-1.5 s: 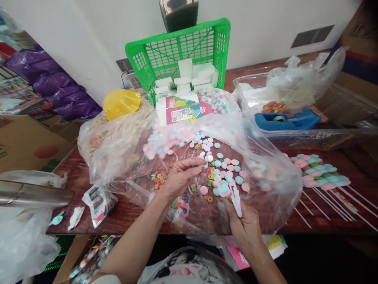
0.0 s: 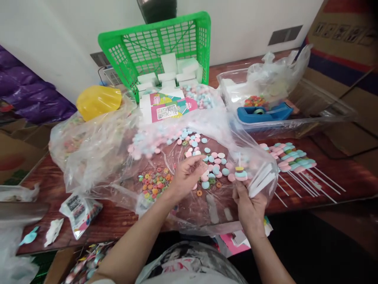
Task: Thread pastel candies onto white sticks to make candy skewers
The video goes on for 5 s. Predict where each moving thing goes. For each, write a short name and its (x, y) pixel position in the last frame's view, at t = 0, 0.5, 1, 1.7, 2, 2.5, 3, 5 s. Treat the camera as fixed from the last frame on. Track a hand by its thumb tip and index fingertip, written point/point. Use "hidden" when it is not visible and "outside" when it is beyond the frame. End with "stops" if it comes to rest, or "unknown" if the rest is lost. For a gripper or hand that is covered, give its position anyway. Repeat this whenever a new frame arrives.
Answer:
bundle of white sticks: (260, 182) (256, 184) (237, 186) (228, 187) (215, 195) (211, 191) (205, 193) (241, 183)
pastel candy skewer: (241, 176) (237, 177) (227, 177) (221, 176) (206, 185) (203, 183) (198, 180) (224, 176)
yellow candy ring: (239, 168) (237, 170) (224, 171) (218, 170) (203, 180) (199, 178) hidden hidden
pastel blue candy: hidden hidden hidden (205, 154) (193, 161) (190, 164) (191, 166) (221, 166)
left hand: (208, 169)/(210, 160) (212, 150)/(215, 152) (209, 148)/(206, 153) (203, 154)/(212, 148) (192, 160)/(193, 154) (191, 168)/(191, 160) (193, 171)/(194, 165) (197, 157)/(203, 155)
right hand: (235, 183)/(230, 187) (235, 185)/(230, 182) (229, 188)/(222, 184) (230, 187)/(219, 179) (217, 197)/(207, 192) (215, 199)/(206, 196) (216, 202)/(204, 195) (223, 186)/(220, 189)

